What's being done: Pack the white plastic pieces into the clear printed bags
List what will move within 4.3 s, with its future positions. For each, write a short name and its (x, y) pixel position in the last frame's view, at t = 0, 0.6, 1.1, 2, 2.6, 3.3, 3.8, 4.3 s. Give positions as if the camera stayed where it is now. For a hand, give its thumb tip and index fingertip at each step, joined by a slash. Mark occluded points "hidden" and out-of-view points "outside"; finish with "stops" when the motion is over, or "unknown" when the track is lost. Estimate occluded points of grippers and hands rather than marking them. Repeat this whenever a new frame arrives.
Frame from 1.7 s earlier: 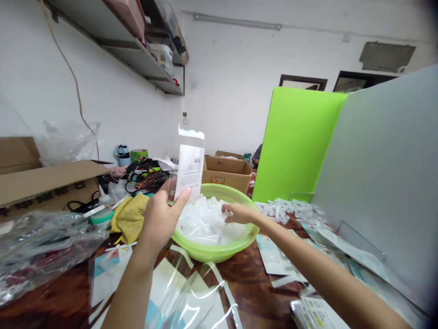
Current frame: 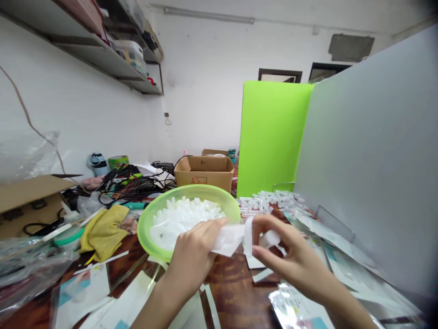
clear printed bag: (229, 239) (234, 239) (238, 245) (290, 258) (290, 258) (290, 258) hidden hidden
white plastic piece: (264, 239) (258, 230) (234, 244) hidden hidden hidden hidden hidden
clear printed bag: (162, 320) (162, 320) (162, 320) (162, 320) (162, 320) (167, 323) (159, 185) (117, 174)
left hand: (214, 238)/(229, 222) (217, 235)/(232, 218) (222, 240)/(237, 218) (179, 232)/(165, 191) (147, 262)/(155, 222) (154, 307)/(168, 241) (155, 204)/(152, 184) (133, 197)/(126, 184)
right hand: (251, 242)/(245, 229) (261, 236)/(261, 233) (256, 244)/(244, 233) (308, 214)/(307, 215) (196, 324)/(185, 284) (187, 274)/(199, 281) (195, 172)/(195, 179) (178, 213)/(182, 213)

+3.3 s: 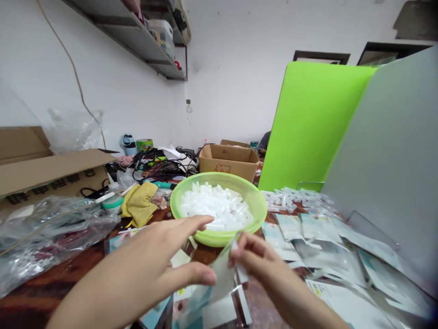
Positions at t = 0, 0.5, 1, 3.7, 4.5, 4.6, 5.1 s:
clear printed bag: (214, 286) (202, 165) (165, 151) (191, 172) (252, 218) (248, 214) (244, 213)
white plastic piece: hidden hidden hidden (220, 166) (362, 275) (325, 265) (341, 271)
left hand: (210, 270)/(214, 217) (200, 182)/(196, 163) (180, 173)/(172, 160) (187, 187)/(184, 183) (228, 212)/(248, 202) (226, 210)/(243, 199) (244, 204)/(239, 201)
right hand: (231, 250)/(239, 258) (240, 155)/(238, 163) (206, 196)/(208, 196) (220, 160)/(219, 165) (329, 242)/(338, 227) (306, 240)/(310, 233) (306, 255)/(329, 241)

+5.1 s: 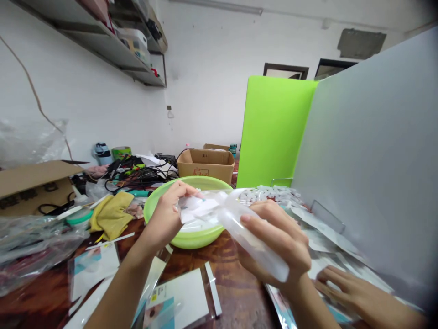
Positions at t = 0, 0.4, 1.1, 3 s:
clear printed bag: (202, 209) (207, 210) (215, 209) (218, 218)
white plastic piece: (253, 242) (253, 223) (224, 215) hidden
left hand: (204, 202)/(202, 200) (192, 203)/(203, 203) (197, 208)/(209, 195) (208, 218)/(220, 197)
right hand: (240, 236)/(239, 219) (238, 224)/(238, 210) (223, 232)/(218, 216) (227, 234)/(215, 226)

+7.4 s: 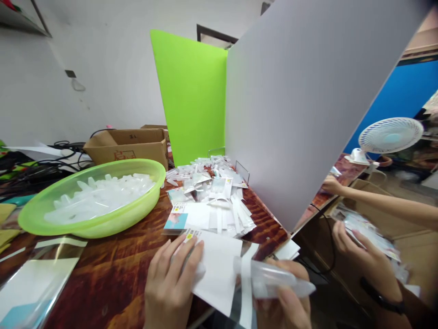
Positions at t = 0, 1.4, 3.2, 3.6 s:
clear printed bag: (218, 272) (198, 294) (205, 221) (197, 221)
clear printed bag: (38, 285) (38, 285) (38, 285) (9, 303)
left hand: (190, 264)/(204, 247) (180, 301)/(194, 272) (93, 309)/(94, 286) outside

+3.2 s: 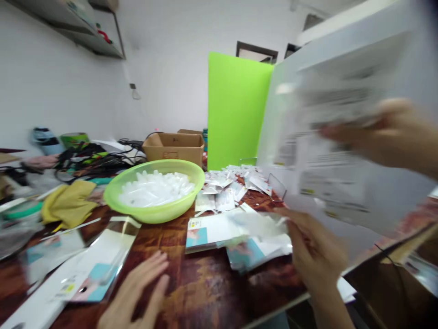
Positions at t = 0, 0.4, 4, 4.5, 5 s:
clear printed bag: (257, 228) (243, 226) hidden hidden hidden
clear printed bag: (108, 259) (105, 256) (227, 269) (264, 262) (262, 260)
white plastic piece: hidden hidden hidden (279, 264) (271, 252)
left hand: (162, 281)/(164, 262) (99, 261)/(95, 255) (204, 278)/(224, 260) (252, 269)/(262, 255) (248, 252)/(262, 243)
right hand: (286, 224)/(277, 217) (245, 215)/(248, 208) unknown

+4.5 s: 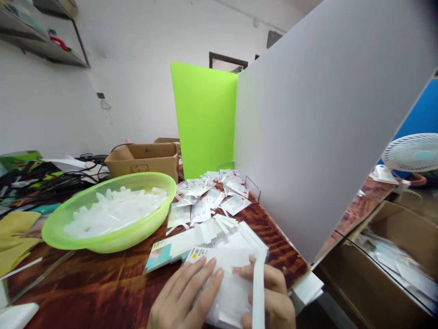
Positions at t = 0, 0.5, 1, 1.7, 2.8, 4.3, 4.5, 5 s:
clear printed bag: (229, 283) (232, 280) (233, 282) (229, 256) stops
white plastic piece: (233, 291) (232, 272) hidden hidden hidden hidden hidden hidden
small printed packet: hidden hidden (234, 182) (226, 174) (226, 185) (227, 192) (230, 190) (238, 199)
left hand: (204, 304)/(220, 280) (209, 277)/(226, 262) (218, 276)/(228, 261) (195, 202)/(197, 191) (203, 208)/(204, 202) (201, 219)/(209, 209) stops
right hand: (248, 313)/(245, 303) (247, 278)/(241, 265) unknown

